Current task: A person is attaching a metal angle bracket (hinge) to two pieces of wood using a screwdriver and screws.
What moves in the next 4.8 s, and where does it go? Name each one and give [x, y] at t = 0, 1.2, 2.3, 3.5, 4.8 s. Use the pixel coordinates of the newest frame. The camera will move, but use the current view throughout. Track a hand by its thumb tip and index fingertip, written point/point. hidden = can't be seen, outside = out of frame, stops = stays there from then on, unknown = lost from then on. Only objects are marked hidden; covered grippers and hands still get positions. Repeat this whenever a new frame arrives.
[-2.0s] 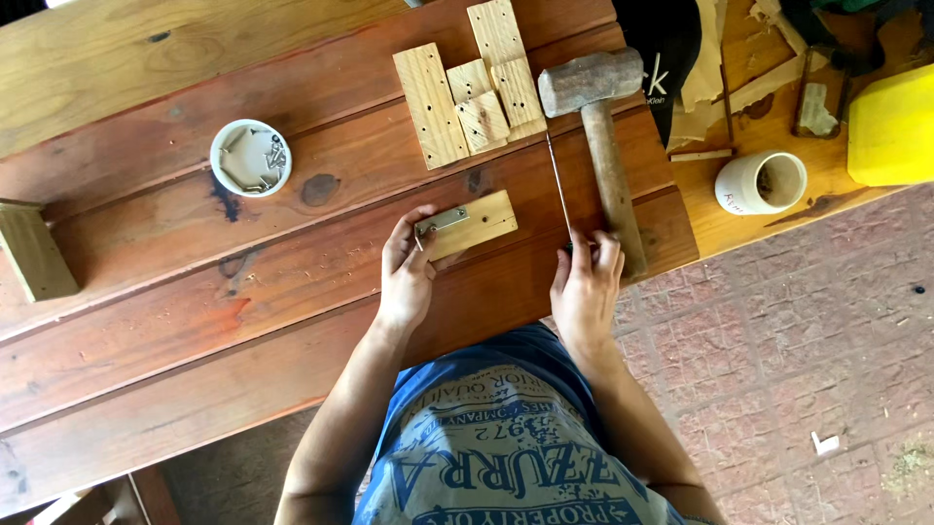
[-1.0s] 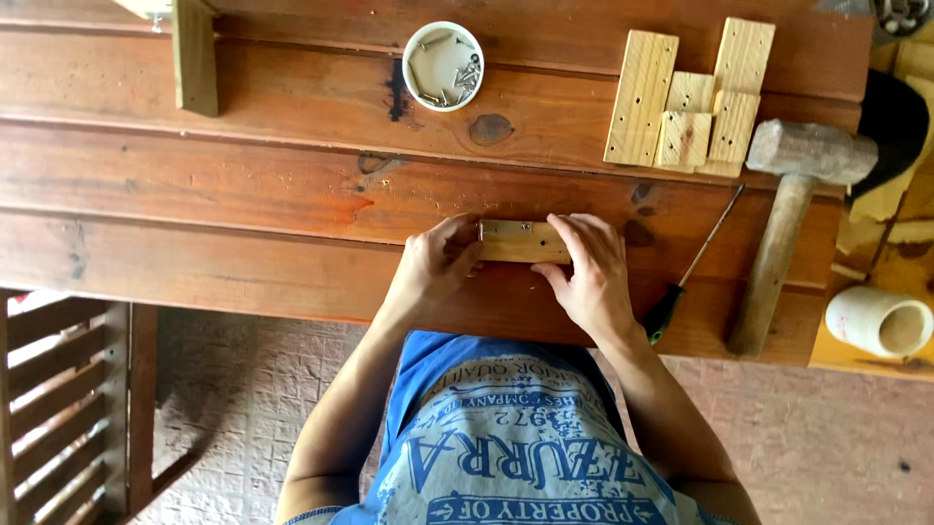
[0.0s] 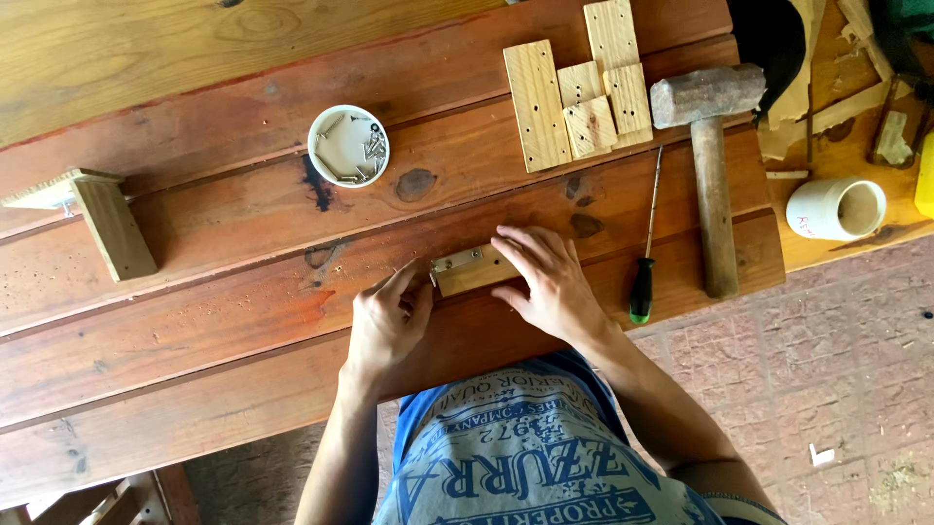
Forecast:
short wooden block with metal angle bracket: [476, 268] [481, 267] [475, 269] [508, 276] [567, 249]
long wooden plank with drilled holes: [537, 105] [484, 151] [452, 200] [448, 208] [443, 242]
left hand: [424, 287]/[424, 256] [394, 273]/[393, 254] [415, 254]/[388, 227] [414, 244]/[390, 214] [416, 274]/[401, 250]
right hand: [496, 291]/[490, 238] [511, 197]/[459, 184] [496, 285]/[476, 240] [524, 268]/[530, 236] [572, 241]/[597, 216]

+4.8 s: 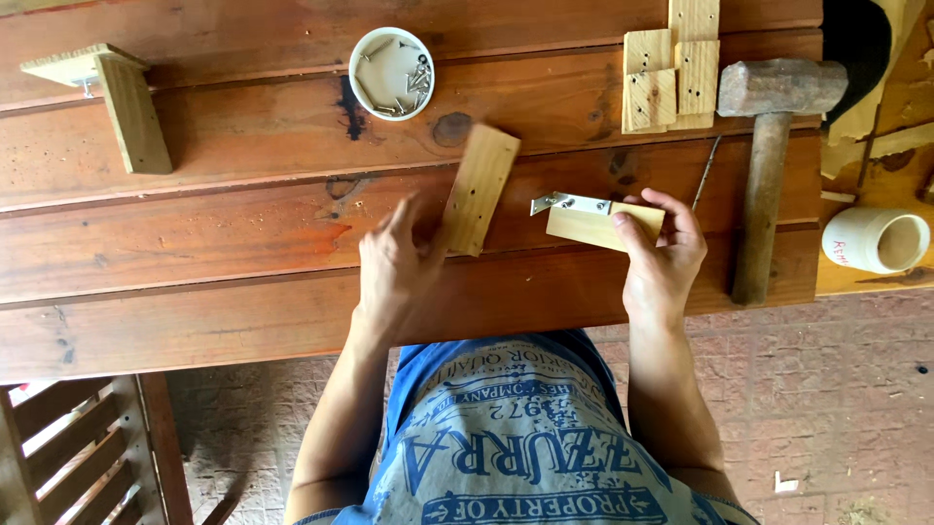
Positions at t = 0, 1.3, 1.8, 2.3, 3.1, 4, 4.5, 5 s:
short wooden block with metal angle bracket: [603, 223] [612, 223] [625, 222] [609, 221] [567, 219] [532, 236] [536, 239] [542, 240]
long wooden plank with drilled holes: [479, 190] [511, 227] [487, 199] [461, 203] [499, 219] [505, 221] [508, 223] [511, 225]
left hand: [443, 219]/[431, 191] [485, 256]/[469, 167] [467, 225]/[428, 160] [495, 285]/[452, 223] [485, 246]/[463, 176] [455, 207]/[455, 191] [457, 203]/[464, 195] [460, 202]/[467, 201]
right hand: [609, 216]/[642, 194] [619, 215]/[651, 194] [634, 213]/[668, 193] [616, 213]/[646, 193] [583, 215]/[596, 196] [526, 266]/[552, 222] [509, 250]/[532, 200] [515, 250]/[533, 205]

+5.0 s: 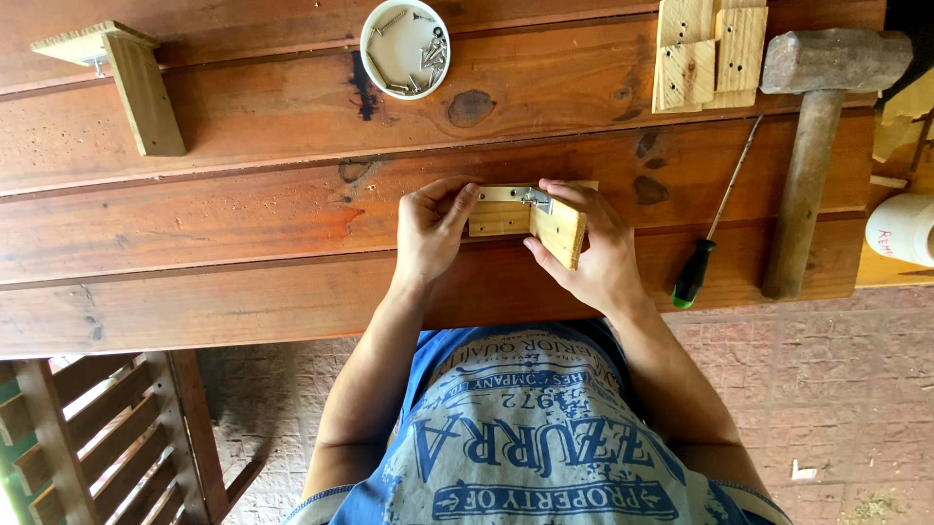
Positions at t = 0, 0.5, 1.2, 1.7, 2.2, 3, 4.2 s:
short wooden block with metal angle bracket: [558, 227] [557, 225] [559, 224] [559, 222] [558, 221] [562, 225] [607, 228]
long wooden plank with drilled holes: [525, 210] [526, 211] [525, 212] [524, 211] [525, 211] [527, 212] [496, 204]
left hand: [472, 185]/[480, 183] [469, 184]/[479, 188] [473, 185]/[481, 191] [473, 186]/[480, 184] [472, 189]/[481, 183] [473, 188]/[480, 181] [478, 176]/[475, 145]
right hand: [528, 237]/[549, 190] [526, 237]/[551, 189] [524, 238]/[550, 188] [522, 239]/[548, 188] [527, 233]/[549, 182] [530, 234]/[550, 186] [560, 236]/[596, 191]

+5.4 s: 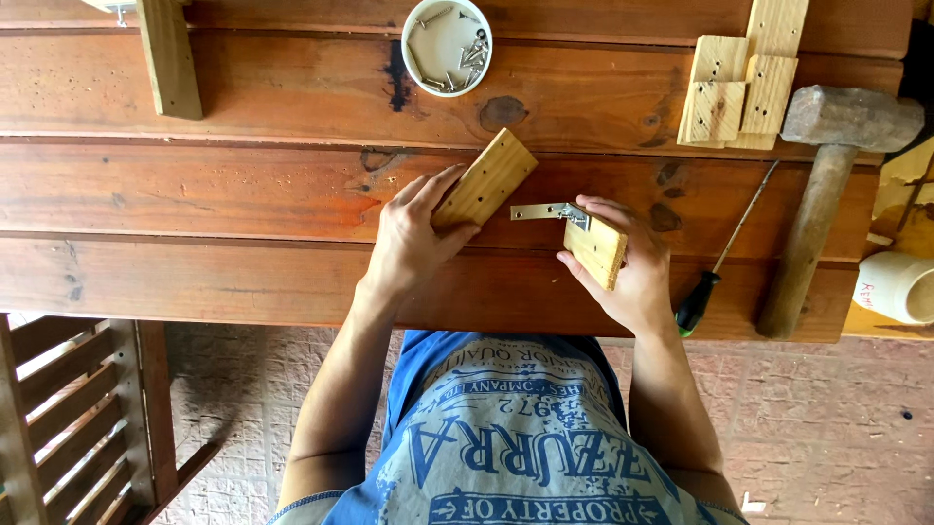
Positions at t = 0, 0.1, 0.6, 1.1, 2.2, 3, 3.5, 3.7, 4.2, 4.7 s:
short wooden block with metal angle bracket: [594, 245] [595, 245] [598, 249] [606, 251] [606, 250] [585, 251] [606, 247] stops
long wooden plank with drilled holes: [483, 184] [473, 184] [456, 202] [448, 189] [424, 154] [466, 195] [472, 198] [470, 198] [449, 205] [472, 219]
left hand: [473, 229]/[464, 160] [466, 227]/[456, 157] [427, 238]/[452, 223] [399, 229]/[405, 205] [408, 192]/[393, 153] [456, 207]/[408, 185] [461, 212]/[419, 184] [459, 212]/[429, 188] [433, 214]/[424, 202] [446, 241]/[468, 252]
right hand: [560, 251]/[588, 210] [559, 250]/[587, 208] [561, 255]/[590, 215] [571, 255]/[602, 215] [566, 256]/[600, 214] [547, 257]/[579, 218] [562, 252]/[601, 212] stops

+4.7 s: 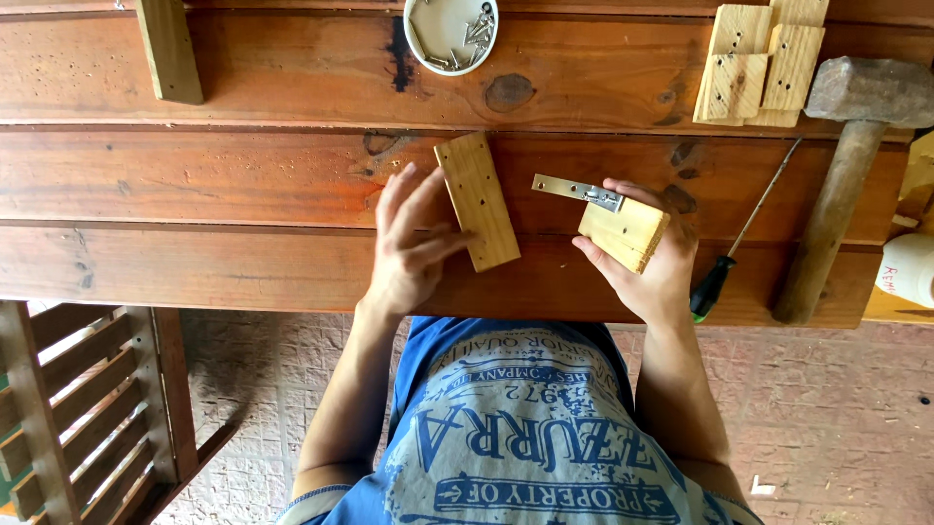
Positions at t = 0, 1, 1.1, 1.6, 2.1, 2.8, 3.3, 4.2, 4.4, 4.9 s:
short wooden block with metal angle bracket: [622, 229] [624, 234] [615, 233] [569, 225] [572, 224] [571, 227] [572, 226] [571, 229] [571, 229] [583, 231]
long wooden plank with drilled holes: [477, 201] [555, 209] [553, 212] stops
left hand: [451, 225]/[473, 235] [497, 243]/[505, 169] [494, 243]/[499, 166] [498, 240]/[502, 177] [497, 195]/[508, 193] [499, 190]/[506, 191] [498, 193]/[507, 190] [512, 207]/[511, 181] [531, 226]/[514, 172] [533, 231]/[524, 172]
right hand: [573, 235]/[615, 194] [577, 235]/[618, 192] [576, 235]/[611, 193] [546, 233]/[568, 186] [548, 234]/[566, 188] [547, 236]/[560, 185] [547, 242]/[565, 180] [574, 251]/[629, 137] [589, 250]/[662, 134] [563, 243]/[580, 191]

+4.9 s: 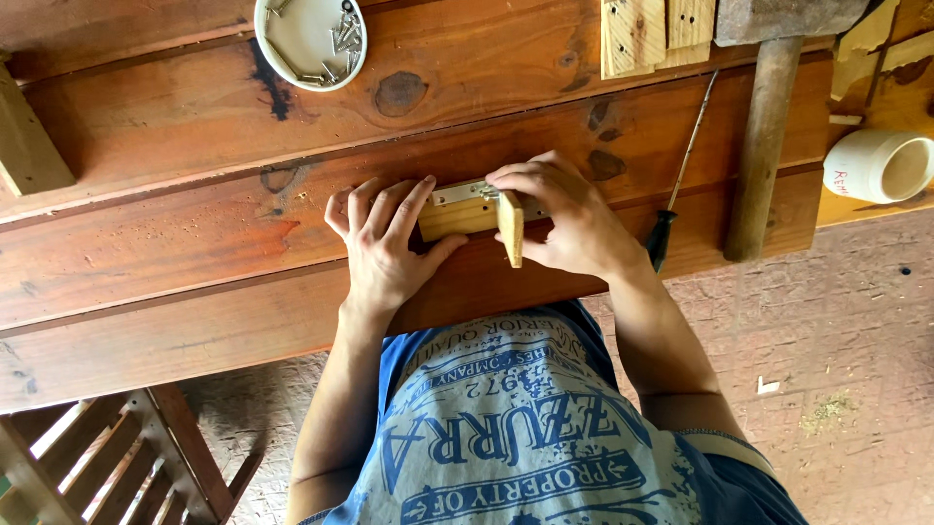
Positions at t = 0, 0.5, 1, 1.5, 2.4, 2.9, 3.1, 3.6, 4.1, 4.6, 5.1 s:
short wooden block with metal angle bracket: [509, 225] [556, 213] [559, 212] [560, 216] [568, 213] stops
long wooden plank with drilled holes: [485, 209] [464, 211] [477, 207] stops
left hand: [464, 231]/[435, 175] [443, 240]/[418, 187] [481, 219]/[477, 190] [469, 196]/[476, 191] [474, 190]/[483, 188] [478, 183]/[483, 180] [474, 203]/[476, 194] [474, 195]/[481, 185] [477, 184]/[480, 183] [474, 201]/[489, 188] [476, 202]/[484, 191]
right hand: [497, 236]/[497, 184] [533, 220]/[541, 171] [532, 220]/[542, 172] [533, 220]/[544, 174] [581, 230]/[561, 166] [477, 99]/[446, 68] [393, 67]/[369, 53] [341, 9]/[348, 25] [525, 276]/[532, 258] [490, 211]/[489, 208] [493, 203]/[494, 195]

